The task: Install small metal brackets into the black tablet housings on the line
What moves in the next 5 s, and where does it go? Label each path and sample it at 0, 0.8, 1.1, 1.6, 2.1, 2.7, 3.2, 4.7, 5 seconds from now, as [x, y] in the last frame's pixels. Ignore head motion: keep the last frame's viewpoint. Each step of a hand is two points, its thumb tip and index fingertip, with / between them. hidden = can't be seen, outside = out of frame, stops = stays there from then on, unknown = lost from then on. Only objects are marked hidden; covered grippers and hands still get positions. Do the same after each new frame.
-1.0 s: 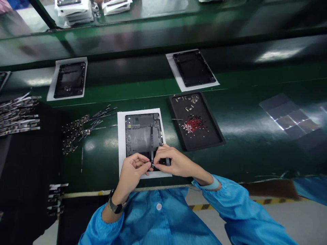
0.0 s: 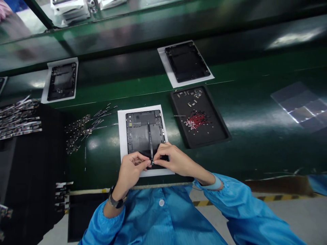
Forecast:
black tablet housing on white sheet: [145, 138] [145, 138] [147, 141] [149, 144] [138, 117] [124, 70] [124, 67] [88, 75] [88, 75]
black tablet housing on white sheet: [187, 61] [187, 61] [187, 61] [169, 63] [163, 63] [158, 82] [145, 143] stops
thin flex cable with small circuit board: [151, 144] [151, 141] [147, 144] [150, 144] [137, 120] [129, 90] [124, 66] [88, 76] [88, 76]
left hand: [152, 161]/[149, 161] [148, 162]/[149, 161] [133, 124]/[133, 117] [139, 114]/[140, 114] [129, 81]/[130, 84] [120, 38]/[119, 40] [118, 34]/[116, 37] [85, 138]/[84, 134] [85, 140]/[84, 139]
right hand: [154, 161]/[154, 164] [157, 158]/[155, 157] [185, 113]/[180, 114] unknown

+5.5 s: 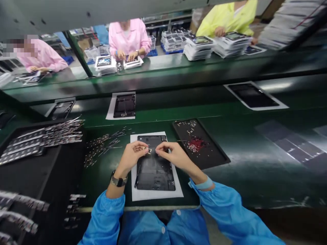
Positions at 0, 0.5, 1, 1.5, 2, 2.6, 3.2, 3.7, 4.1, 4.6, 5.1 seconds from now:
thin flex cable with small circuit board: [141, 167] [142, 166] [140, 169] [142, 169] [143, 171] [145, 171] [150, 131] [164, 155] [168, 154] stops
left hand: [150, 151]/[147, 147] [155, 150]/[153, 148] [155, 153]/[154, 152] [156, 154]/[155, 152] [156, 154]/[155, 153] [157, 155]/[154, 153] [139, 141]/[136, 137] [161, 162]/[158, 160] [164, 167]/[161, 166] [163, 169]/[161, 168] [164, 170]/[161, 169]
right hand: [156, 150]/[155, 152] [157, 153]/[157, 156] [157, 155]/[158, 158] [157, 157]/[158, 159] [157, 158]/[157, 160] [156, 157]/[157, 160] [164, 168]/[164, 168] [163, 174]/[163, 175] [164, 172]/[162, 176] stops

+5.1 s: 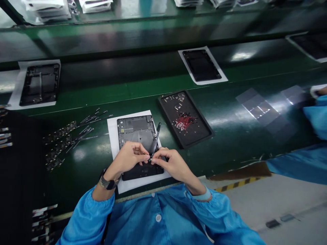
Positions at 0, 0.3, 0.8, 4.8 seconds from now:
thin flex cable with small circuit board: [156, 140] [158, 140] [159, 141] [54, 69]
left hand: [151, 158]/[148, 157] [152, 158]/[149, 157] [154, 159]/[149, 158] [62, 151]/[60, 146]

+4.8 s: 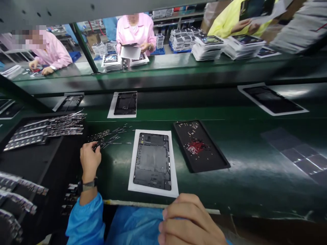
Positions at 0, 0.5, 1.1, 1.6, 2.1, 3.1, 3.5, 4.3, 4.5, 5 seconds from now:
thin flex cable with small circuit board: hidden [113, 146] [116, 142] [137, 158] [151, 171] [149, 164] stops
small metal bracket: hidden hidden hidden hidden [186, 134] [158, 152] stops
left hand: [98, 146]/[97, 143] [103, 141]/[101, 140] [106, 136]/[104, 134] [130, 146]/[127, 140] [149, 149]/[148, 145] [157, 152]/[159, 150] [157, 153]/[159, 151] stops

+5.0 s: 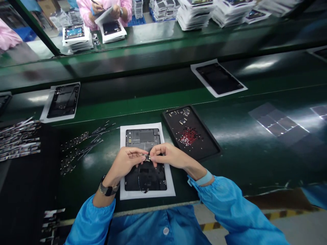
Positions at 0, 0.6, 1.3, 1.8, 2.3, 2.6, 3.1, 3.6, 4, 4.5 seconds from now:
thin flex cable with small circuit board: [139, 174] [139, 174] [140, 175] [142, 176] [143, 138] [155, 155] [160, 157] stops
left hand: [148, 158]/[149, 154] [148, 157]/[149, 153] [149, 159]/[150, 156] [150, 159]/[150, 156] [134, 150]/[132, 143] [150, 163]/[147, 159] [152, 173]/[151, 169] [153, 174]/[152, 170] stops
right hand: [149, 159]/[151, 160] [149, 158]/[151, 159] [149, 160]/[150, 160] [153, 161]/[150, 158] [156, 171]/[154, 174] [155, 176]/[154, 179] [154, 176]/[155, 180] [155, 175]/[157, 180] [156, 176]/[158, 182] [154, 174]/[157, 180]

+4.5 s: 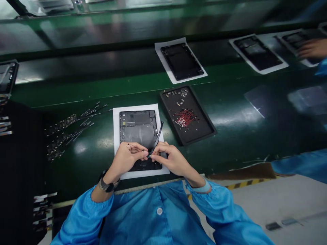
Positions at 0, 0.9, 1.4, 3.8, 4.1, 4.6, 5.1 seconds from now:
black tablet housing on white sheet: [139, 139] [139, 139] [135, 142] [89, 78] stops
black tablet housing on white sheet: [182, 61] [182, 61] [182, 61] hidden [146, 61] [143, 64] [139, 68]
thin flex cable with small circuit board: [158, 137] [138, 139] [135, 141] hidden hidden hidden hidden
left hand: [150, 153]/[148, 152] [136, 148]/[135, 152] [134, 113]/[132, 112] unknown
right hand: [149, 155]/[153, 160] [163, 154]/[161, 156] [202, 173]/[179, 161] [215, 157]/[207, 160] [218, 160]/[209, 162] [218, 159]/[211, 162] [212, 162]/[199, 158]

